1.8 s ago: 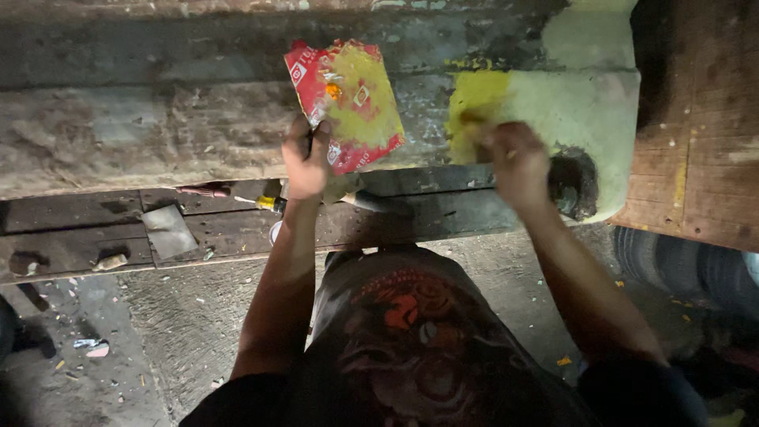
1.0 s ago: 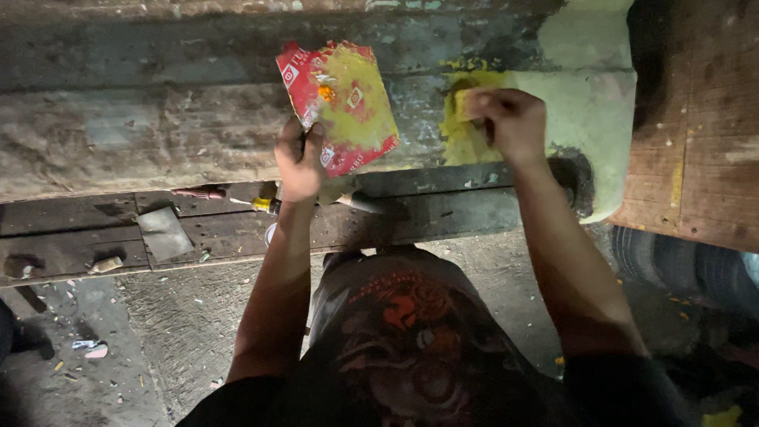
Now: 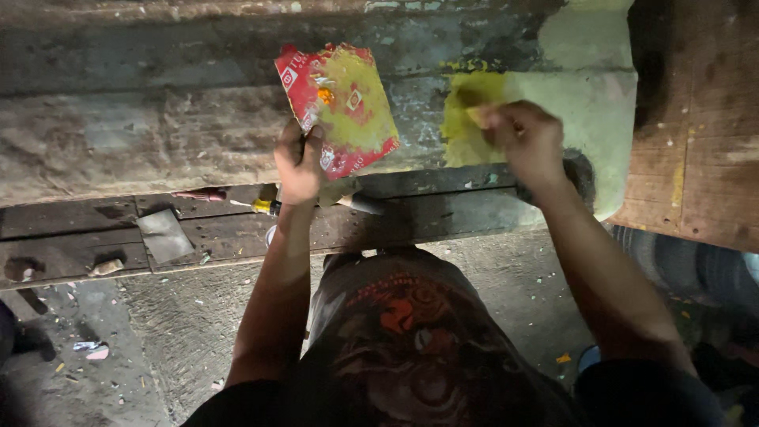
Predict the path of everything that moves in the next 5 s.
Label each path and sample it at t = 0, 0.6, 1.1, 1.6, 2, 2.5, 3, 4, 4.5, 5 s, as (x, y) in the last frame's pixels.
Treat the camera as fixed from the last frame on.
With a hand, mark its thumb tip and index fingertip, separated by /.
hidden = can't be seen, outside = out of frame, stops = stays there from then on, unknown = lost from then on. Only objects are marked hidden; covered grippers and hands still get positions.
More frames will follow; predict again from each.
red mixing board with yellow putty: (340, 109) (340, 107) (345, 108) (346, 108) (343, 108) (343, 105) (343, 102) (361, 108) (365, 108) (359, 110)
small orange putty spreader: (483, 116) (488, 109) (480, 124) (509, 121) (460, 127) (445, 137) (475, 116) (492, 111) (464, 133) (480, 123)
left hand: (316, 130)/(320, 122) (316, 129)/(318, 117) (320, 130)/(322, 124) (321, 129)/(323, 125) (318, 130)/(321, 122) (320, 128)/(322, 119) (320, 124)/(324, 116) (337, 121)/(341, 114) (340, 123)/(345, 117) (333, 127)/(336, 119)
right hand: (491, 118)/(488, 113) (491, 106)/(494, 103) (486, 131)/(480, 130) (516, 127)/(516, 123) (465, 126)/(469, 120) (461, 158)/(446, 153) (482, 112)/(483, 114) (498, 110)/(499, 106) (474, 157)/(466, 146) (483, 114)/(486, 119)

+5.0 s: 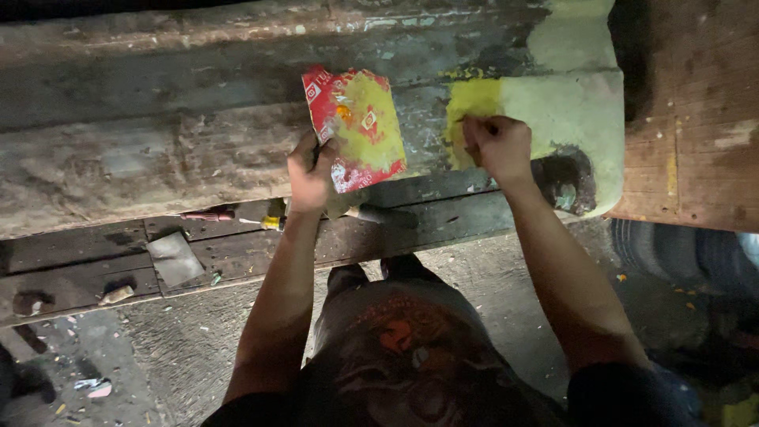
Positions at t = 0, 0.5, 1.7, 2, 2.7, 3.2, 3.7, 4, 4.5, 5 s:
red mixing board with yellow putty: (356, 126) (350, 126) (348, 128) (351, 129) (347, 136) (328, 133) (319, 130) (314, 129) (321, 129) (331, 127)
small orange putty spreader: (472, 130) (463, 105) (479, 110) (452, 141) (450, 119) (434, 103) (432, 94) (421, 109) (426, 100) (459, 99)
left hand: (332, 144)/(335, 135) (326, 143)/(329, 134) (325, 146)/(328, 138) (329, 148)/(332, 141) (323, 155)/(328, 147) (305, 154)/(306, 144) (293, 149)/(297, 143) (290, 149)/(294, 143) (297, 149)/(299, 143) (307, 145)/(309, 138)
right hand: (475, 123)/(477, 126) (466, 122)/(463, 118) (477, 106)/(484, 98) (466, 156)/(453, 146) (452, 127)/(448, 116) (439, 101)/(436, 92) (440, 94)/(438, 90) (419, 109)/(422, 100) (419, 103)/(425, 96) (458, 116)/(450, 101)

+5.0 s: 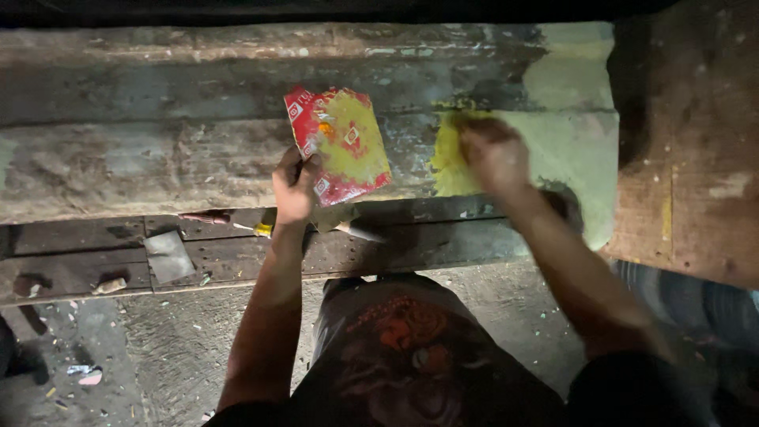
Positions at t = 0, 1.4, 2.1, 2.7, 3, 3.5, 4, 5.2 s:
red mixing board with yellow putty: (339, 144) (373, 152) (377, 154) (381, 165) (382, 186) (371, 177) (362, 168) (339, 164)
small orange putty spreader: (465, 127) (452, 193) (480, 172) (451, 182) (437, 186) (412, 190) (399, 189) (404, 187)
left hand: (315, 158)/(317, 152) (351, 157)/(355, 155) (353, 159)/(355, 152) (351, 162)/(353, 156) (345, 194)/(354, 183) (345, 198)/(346, 199) (337, 193)/(338, 193) (321, 200)/(323, 189)
right hand: (463, 143)/(455, 128) (462, 199)/(453, 192) (491, 165)/(489, 167) (463, 181)/(468, 180) (447, 186)/(447, 181) (418, 189)/(417, 187) (410, 189)/(405, 184) (412, 191)/(412, 184)

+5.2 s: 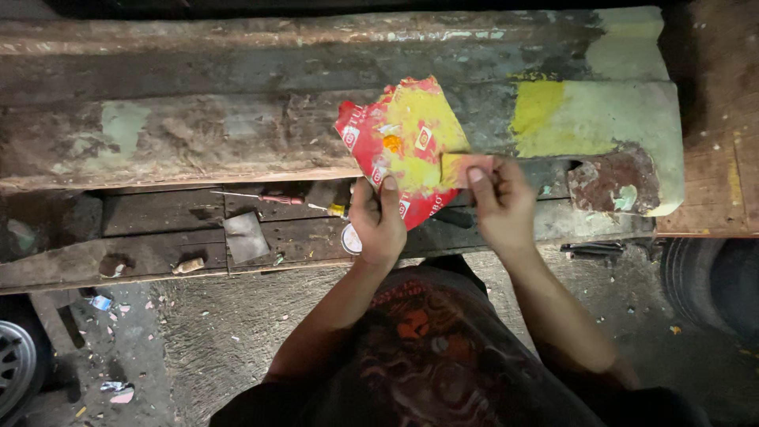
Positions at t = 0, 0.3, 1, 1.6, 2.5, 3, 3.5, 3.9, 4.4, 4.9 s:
red mixing board with yellow putty: (407, 148) (410, 155) (428, 169) (401, 149) stops
small orange putty spreader: (466, 170) (456, 172) (465, 124) (552, 122) (512, 174) (516, 175) (513, 165) (525, 170) (517, 170) (517, 178)
left hand: (389, 182)/(390, 173) (392, 185)/(391, 179) (400, 188)/(403, 186) (373, 164)/(376, 155) (374, 167)/(376, 167) (374, 166)/(375, 166) (369, 166)/(370, 165) (369, 165)/(370, 166) (371, 162)/(372, 162) (372, 155)/(376, 154)
right hand: (475, 172)/(473, 167) (466, 173)/(466, 171) (471, 122)/(464, 119) (565, 131)/(559, 128) (524, 180)/(511, 170) (534, 178)/(521, 172) (521, 175)/(516, 166) (541, 162)/(531, 161) (521, 162)/(522, 170) (522, 174)/(521, 178)

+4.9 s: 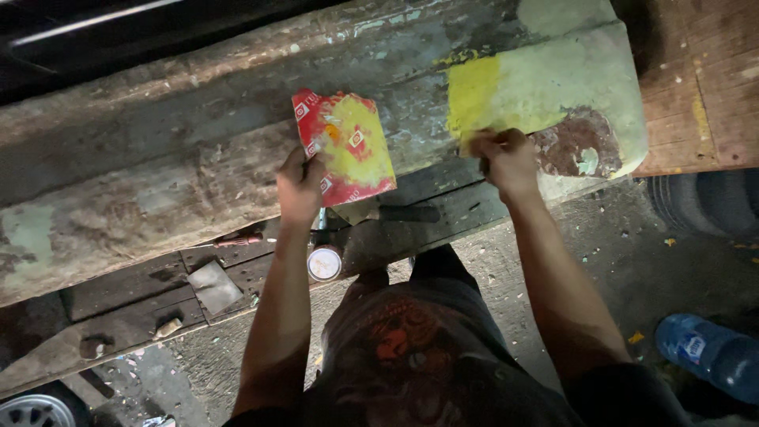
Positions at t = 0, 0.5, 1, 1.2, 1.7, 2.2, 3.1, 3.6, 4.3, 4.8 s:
small orange putty spreader: (477, 144) (473, 143) (475, 125) (471, 130) (470, 129) (468, 131) (483, 128) (480, 124) (444, 142) (478, 129)
left hand: (318, 158)/(322, 156) (320, 158)/(323, 155) (318, 158)/(321, 155) (319, 159)/(321, 159) (321, 158)/(323, 152) (321, 158)/(323, 158) (324, 159)/(325, 157) (327, 158)/(329, 156) (332, 154)/(332, 155) (335, 155)/(336, 154)
right hand: (480, 140)/(480, 142) (481, 139)/(480, 140) (488, 130)/(467, 114) (477, 135)/(462, 123) (485, 140)/(465, 117) (480, 138)/(464, 120) (496, 120)/(491, 124) (494, 113)/(494, 109) (445, 143)/(442, 140) (489, 112)/(485, 126)

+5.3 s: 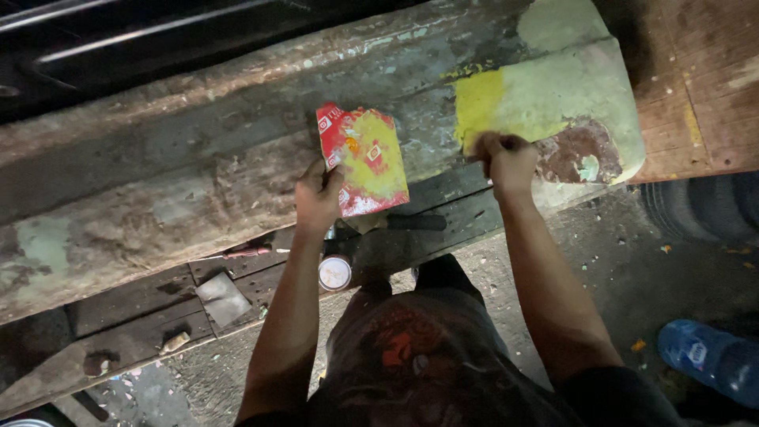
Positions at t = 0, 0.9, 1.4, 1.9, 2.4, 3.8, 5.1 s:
red mixing board with yellow putty: (363, 160) (365, 155) (350, 205) (374, 250) (386, 259) (374, 250) (392, 246)
small orange putty spreader: (477, 145) (482, 154) (435, 178) (408, 233) (410, 244) (391, 244) (364, 249)
small round can with white lid: (334, 273) (334, 273) (334, 273) (334, 273) (334, 273) (334, 273) (324, 295)
left hand: (340, 169)/(340, 168) (341, 157)/(343, 154) (330, 207)/(330, 204) (361, 250)/(358, 247) (372, 262)/(369, 257) (339, 276)/(316, 268) (361, 295)/(333, 252)
right hand: (488, 131)/(484, 144) (492, 151)/(496, 154) (443, 175)/(443, 174) (412, 227)/(411, 222) (411, 236)/(410, 229) (390, 237)/(389, 234) (339, 300)/(346, 258)

